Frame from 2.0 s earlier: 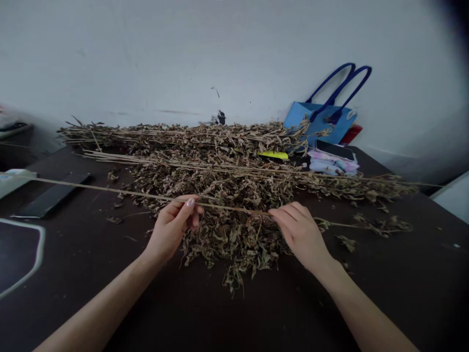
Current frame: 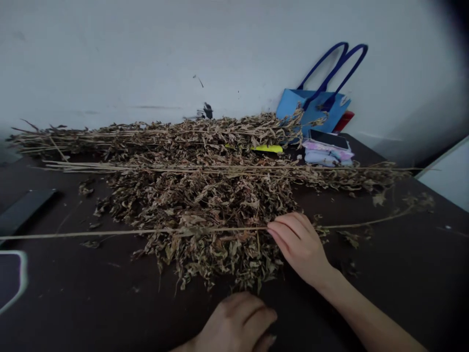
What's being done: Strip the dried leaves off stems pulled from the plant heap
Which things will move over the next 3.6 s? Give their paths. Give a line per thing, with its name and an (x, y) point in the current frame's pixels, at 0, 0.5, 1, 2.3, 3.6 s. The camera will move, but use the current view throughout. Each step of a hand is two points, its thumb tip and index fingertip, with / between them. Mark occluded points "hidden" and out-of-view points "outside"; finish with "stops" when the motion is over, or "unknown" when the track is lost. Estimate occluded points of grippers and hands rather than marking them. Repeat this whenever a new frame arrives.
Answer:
long dried plant stem: (216, 230) (216, 227) (222, 221) (232, 211) (241, 224)
left hand: (274, 336)/(278, 317) (269, 331)/(276, 316) (251, 309)/(268, 298) (265, 287)/(269, 294) (247, 272)/(244, 242)
right hand: (274, 230)/(268, 228) (274, 229)/(267, 225) (275, 229)/(268, 225) (280, 220)/(276, 221) (270, 247)/(268, 251)

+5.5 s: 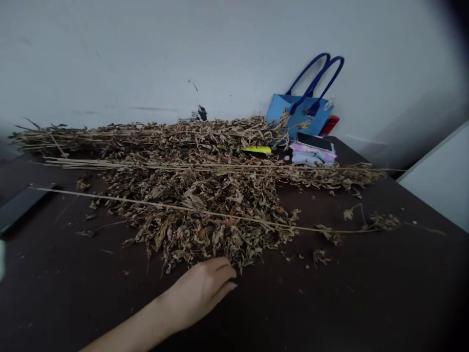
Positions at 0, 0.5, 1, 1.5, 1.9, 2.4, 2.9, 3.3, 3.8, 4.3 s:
long dried plant stem: (224, 216) (227, 216) (237, 216) (228, 217) (227, 220) (227, 218) (229, 213) (229, 217) stops
left hand: (234, 282)/(238, 286) (235, 286)/(239, 289) (230, 270)/(238, 272) (192, 216)/(192, 219) (193, 216)/(198, 222) (197, 220)/(204, 228) (200, 221)/(205, 221) (203, 227)/(208, 231) (199, 221)/(201, 224) (199, 222)/(201, 227)

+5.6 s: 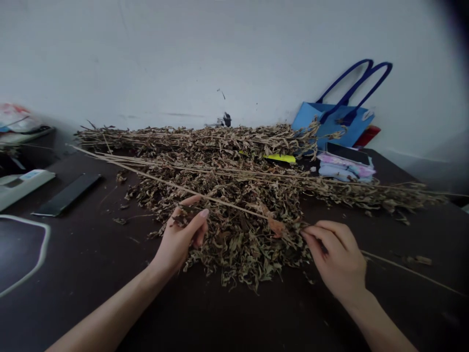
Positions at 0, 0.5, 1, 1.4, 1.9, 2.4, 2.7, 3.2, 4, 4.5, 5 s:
long dried plant stem: (256, 214) (254, 218) (261, 210) (262, 211) (263, 212) (253, 220) (244, 230) (237, 241) (235, 242) (239, 235) (230, 250)
left hand: (207, 211)/(203, 199) (203, 208)/(205, 211) (199, 204)/(191, 189) (197, 203)/(175, 180) (199, 210)/(184, 178) (225, 238)/(220, 206) (225, 238)/(228, 218) (232, 241)/(236, 245) (232, 245)/(232, 255) (225, 237)/(227, 229) (241, 256)/(244, 247)
right hand: (307, 232)/(306, 231) (303, 236)/(299, 231) (310, 232)/(308, 228) (308, 231)/(306, 229) (311, 233)/(308, 231) (303, 238)/(300, 234) (294, 248)/(289, 244) (286, 253)/(281, 250) (284, 254)/(278, 251) (289, 250)/(284, 248) (279, 262)/(270, 256)

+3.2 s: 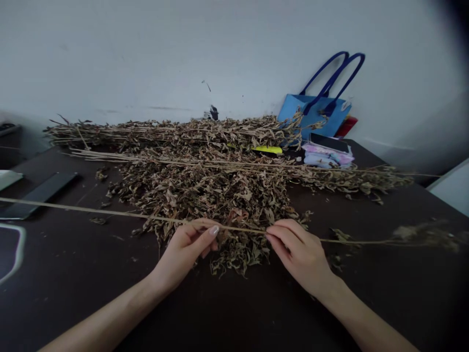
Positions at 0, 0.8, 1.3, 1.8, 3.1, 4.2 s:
long dried plant stem: (224, 228) (222, 229) (226, 222) (217, 236) (209, 242) (203, 225)
left hand: (218, 227)/(223, 232) (218, 231)/(219, 242) (211, 225)/(214, 217) (227, 240)/(231, 232) (234, 248)/(234, 245) (227, 235)/(223, 238)
right hand: (272, 235)/(267, 233) (270, 236)/(265, 235) (274, 232)/(270, 231) (265, 244)/(257, 239) (255, 249)/(247, 248) (261, 238)/(255, 236)

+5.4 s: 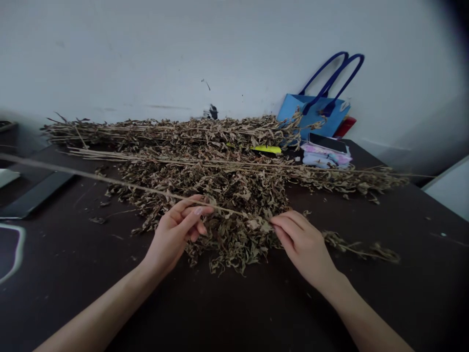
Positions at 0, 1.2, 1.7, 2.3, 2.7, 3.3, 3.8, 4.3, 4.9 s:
long dried plant stem: (202, 203) (200, 217) (200, 216) (200, 210) (197, 222) (196, 229) (197, 222) (196, 219) (180, 200)
left hand: (204, 208)/(204, 199) (212, 221)/(215, 233) (208, 217)/(215, 214) (206, 217)/(198, 185) (227, 241)/(231, 234) (221, 235)/(220, 246) (222, 235)/(223, 223) (212, 221)/(214, 226) (193, 201)/(192, 207)
right hand: (278, 227)/(269, 225) (271, 235)/(262, 233) (270, 233)/(262, 231) (270, 232)/(264, 231) (265, 238)/(258, 236) (262, 241)/(254, 240) (264, 240)/(255, 237) (267, 261)/(256, 250) (292, 218)/(283, 211)

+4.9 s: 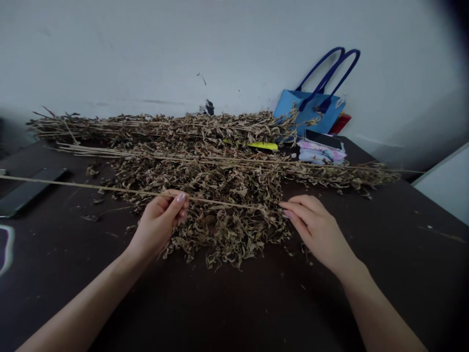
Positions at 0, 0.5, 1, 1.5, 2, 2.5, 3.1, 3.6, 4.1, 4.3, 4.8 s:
long dried plant stem: (174, 196) (176, 195) (183, 213) (180, 218) (182, 209) (191, 193) (191, 195) (193, 188) (182, 210) (177, 221) (174, 208)
left hand: (188, 197)/(187, 202) (189, 198)/(196, 192) (211, 220)/(211, 234) (217, 226)/(209, 239) (211, 226)/(206, 236) (214, 235)/(222, 214) (223, 253)/(232, 223) (214, 233)/(222, 213) (219, 234)/(224, 219) (222, 234)/(227, 229) (209, 216)/(211, 219)
right hand: (288, 212)/(278, 206) (275, 222)/(268, 224) (261, 233)/(254, 236) (256, 235)/(251, 238) (260, 232)/(256, 237) (268, 226)/(266, 230) (268, 226)/(265, 231) (268, 223)/(266, 227) (258, 235)/(253, 239) (252, 241)/(248, 245) (282, 225)/(272, 217)

